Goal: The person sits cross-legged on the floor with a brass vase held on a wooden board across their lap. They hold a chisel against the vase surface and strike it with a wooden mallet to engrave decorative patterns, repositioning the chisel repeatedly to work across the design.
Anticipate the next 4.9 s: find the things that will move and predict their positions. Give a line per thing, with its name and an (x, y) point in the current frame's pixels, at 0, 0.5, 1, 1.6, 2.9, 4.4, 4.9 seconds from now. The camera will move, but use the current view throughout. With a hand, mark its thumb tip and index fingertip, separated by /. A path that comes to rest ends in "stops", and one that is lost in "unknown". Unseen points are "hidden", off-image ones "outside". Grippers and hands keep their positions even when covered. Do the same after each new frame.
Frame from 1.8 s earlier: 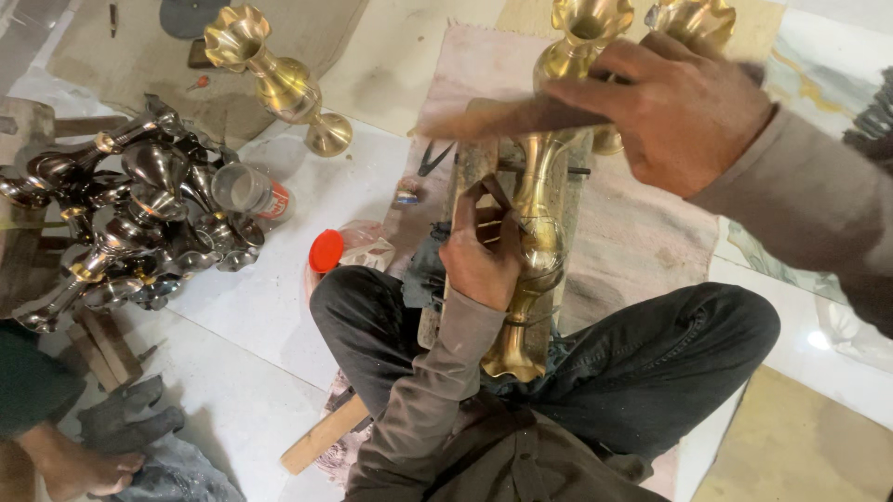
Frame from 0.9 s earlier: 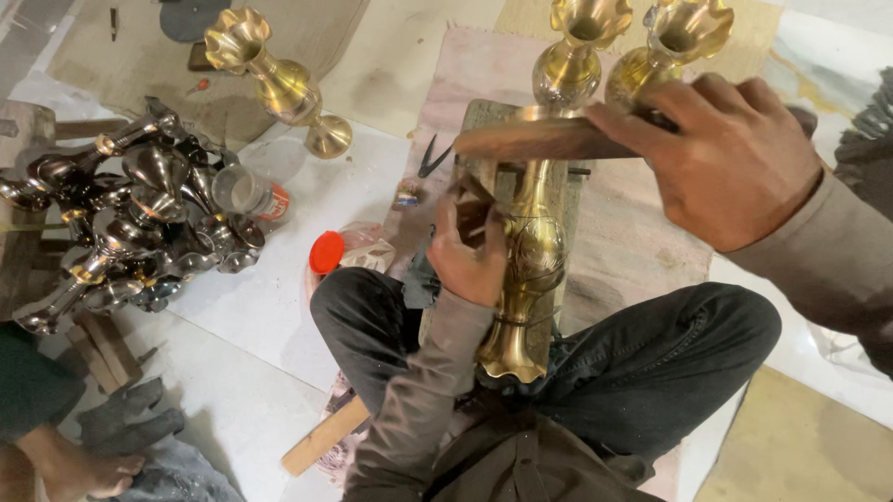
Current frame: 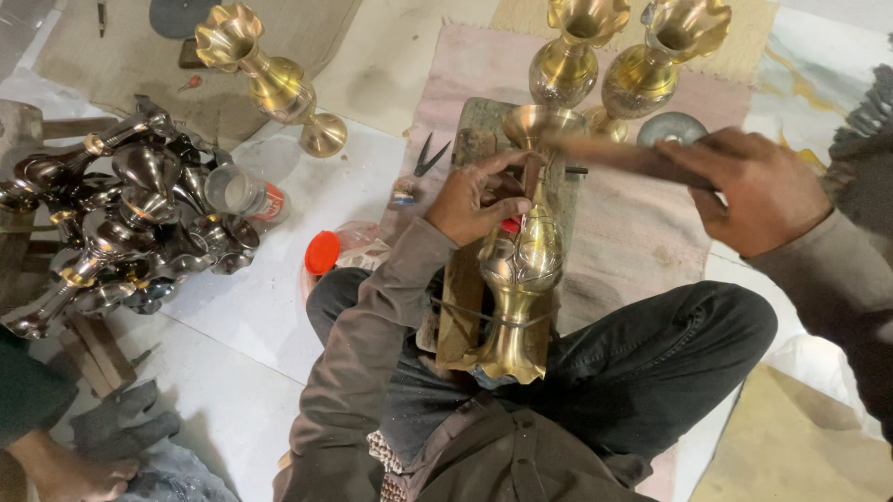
flat wooden mallet stick: (663, 165) (641, 139) (616, 106) (620, 109) (606, 113) (669, 134) (669, 161)
small chisel: (530, 184) (528, 181) (503, 189) (500, 194) (492, 203) (522, 186) (535, 188)
left hand: (527, 208)/(528, 152) (526, 207)/(518, 156) (512, 210)/(494, 165) (509, 214)/(486, 173) (507, 223)/(476, 189) (527, 212)/(514, 164) (530, 211)/(529, 163)
right hand: (700, 193)/(664, 142) (672, 162)/(630, 107) (661, 125)/(606, 75) (645, 122)/(565, 89) (629, 120)/(558, 101) (708, 148)/(654, 101) (714, 179)/(671, 125)

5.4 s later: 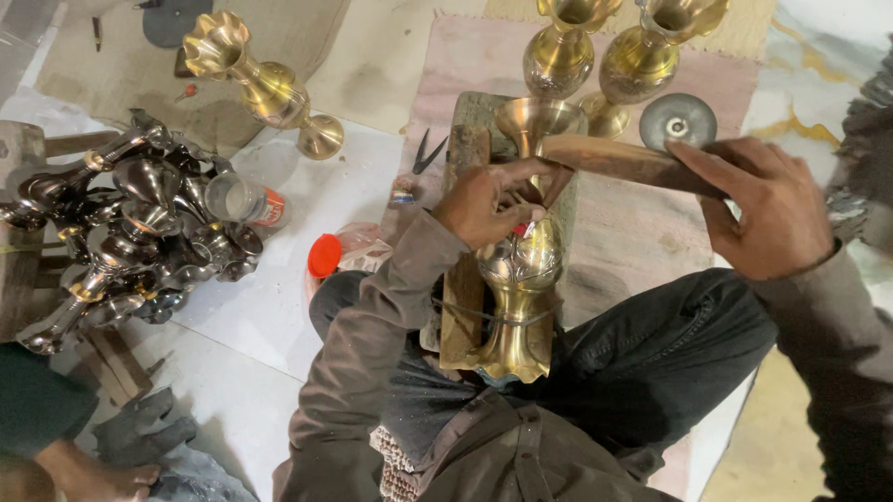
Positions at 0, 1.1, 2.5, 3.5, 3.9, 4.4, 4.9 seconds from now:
flat wooden mallet stick: (663, 169) (644, 249) (673, 132) (660, 150) (652, 191) (661, 174) (668, 161)
small chisel: (553, 192) (568, 212) (535, 172) (524, 174) (518, 189) (516, 188) (522, 182)
left hand: (541, 215)/(557, 167) (545, 228)/(583, 191) (530, 198)/(527, 149) (525, 197)/(511, 150) (519, 212)/(504, 165) (517, 213)/(504, 161) (523, 206)/(514, 155)
right hand: (702, 198)/(689, 141) (659, 276)/(648, 227) (690, 172)/(661, 111) (672, 169)/(625, 129) (675, 208)/(630, 168) (688, 192)/(627, 156) (691, 183)/(634, 143)

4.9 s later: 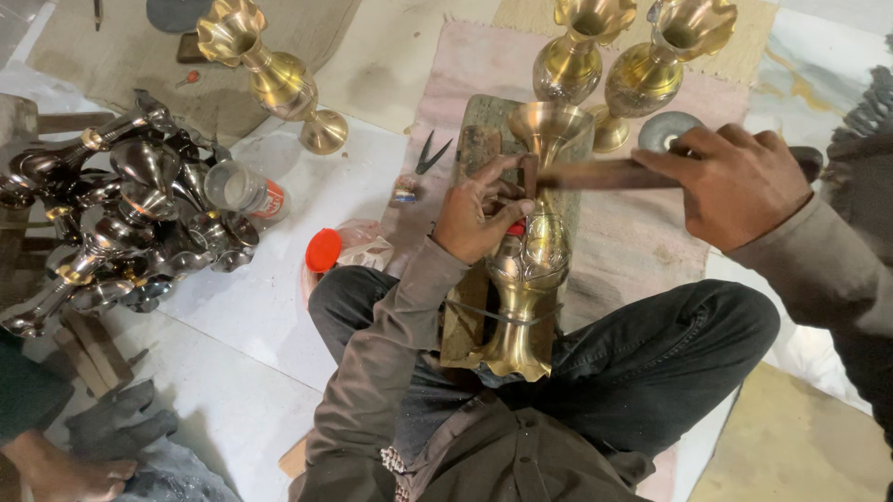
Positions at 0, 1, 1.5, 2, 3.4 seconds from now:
flat wooden mallet stick: (673, 172) (647, 114) (677, 148) (697, 171) (664, 152)
small chisel: (530, 184) (508, 189) (540, 190) (553, 199) (533, 193)
left hand: (530, 208)/(523, 158) (519, 213)/(497, 173) (537, 214)/(539, 166) (545, 220)/(561, 170) (532, 217)/(526, 171)
right hand: (693, 194)/(641, 152) (666, 135)/(606, 94) (713, 185)/(684, 120) (717, 220)/(697, 161) (698, 176)/(659, 126)

